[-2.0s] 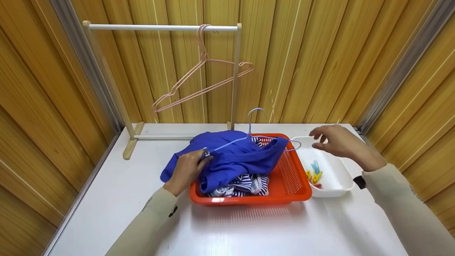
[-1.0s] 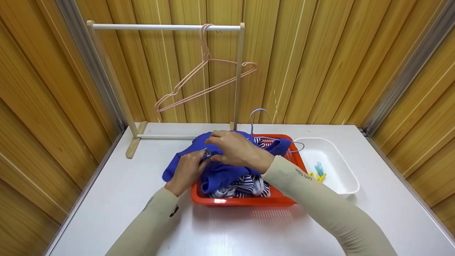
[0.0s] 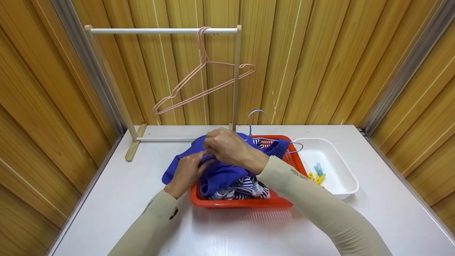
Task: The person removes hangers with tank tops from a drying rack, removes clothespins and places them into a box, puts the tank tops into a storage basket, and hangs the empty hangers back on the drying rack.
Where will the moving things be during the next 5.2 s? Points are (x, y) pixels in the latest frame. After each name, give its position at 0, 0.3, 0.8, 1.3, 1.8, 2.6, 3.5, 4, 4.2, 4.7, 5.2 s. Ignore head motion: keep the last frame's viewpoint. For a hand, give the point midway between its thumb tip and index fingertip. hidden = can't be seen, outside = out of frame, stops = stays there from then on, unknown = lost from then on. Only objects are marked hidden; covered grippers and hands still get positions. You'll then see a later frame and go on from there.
blue tank top: (224, 171) (226, 163) (227, 161) (226, 161) (227, 161) (227, 161) (229, 160) stops
light blue wire hanger: (251, 138) (226, 148) (250, 139) stops
gray clothespin: (213, 145) (220, 137) (273, 121) (315, 145) (323, 180) stops
left hand: (215, 162) (212, 165) (211, 165) (211, 165) (211, 165) (211, 165) (212, 166) (212, 166) (212, 166) (213, 166) (227, 153)
right hand: (211, 152) (221, 142) (276, 126) (316, 148) (321, 157) (285, 145) (303, 146) (307, 156) (309, 149) (299, 148) (299, 149)

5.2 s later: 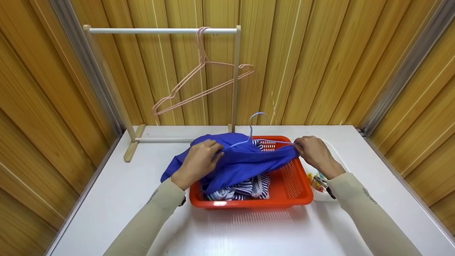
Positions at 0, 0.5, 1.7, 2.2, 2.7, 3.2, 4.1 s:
light blue wire hanger: (250, 141) (250, 141) (251, 138) (253, 141) (249, 139) (250, 139) (208, 119)
left hand: (226, 154) (223, 156) (191, 164) (185, 181) (187, 168) (205, 162) (166, 146)
right hand: (298, 150) (299, 149) (301, 144) (302, 149) (299, 151) (299, 151) (296, 159)

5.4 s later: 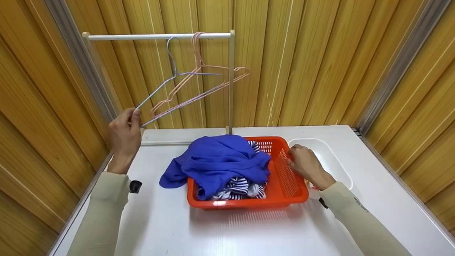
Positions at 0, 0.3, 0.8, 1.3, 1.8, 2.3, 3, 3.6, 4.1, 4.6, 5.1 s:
blue tank top: (219, 163) (219, 163) (219, 163) (219, 163) (219, 163) (220, 162) (218, 158) (221, 163) (221, 162) (222, 160) (223, 155)
light blue wire hanger: (176, 78) (187, 70) (201, 61) (206, 69) stops
left hand: (143, 114) (154, 104) (169, 94) (178, 100) (177, 112) (197, 162) (237, 186) (202, 157) (189, 160) (194, 133) (237, 174)

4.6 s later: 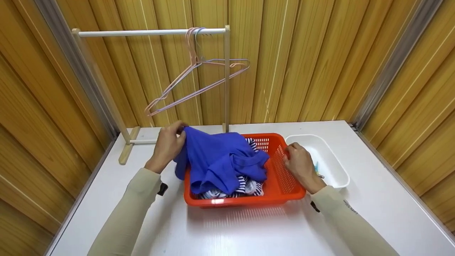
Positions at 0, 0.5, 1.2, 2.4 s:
left hand: (190, 132) (234, 172) (205, 139) (204, 126)

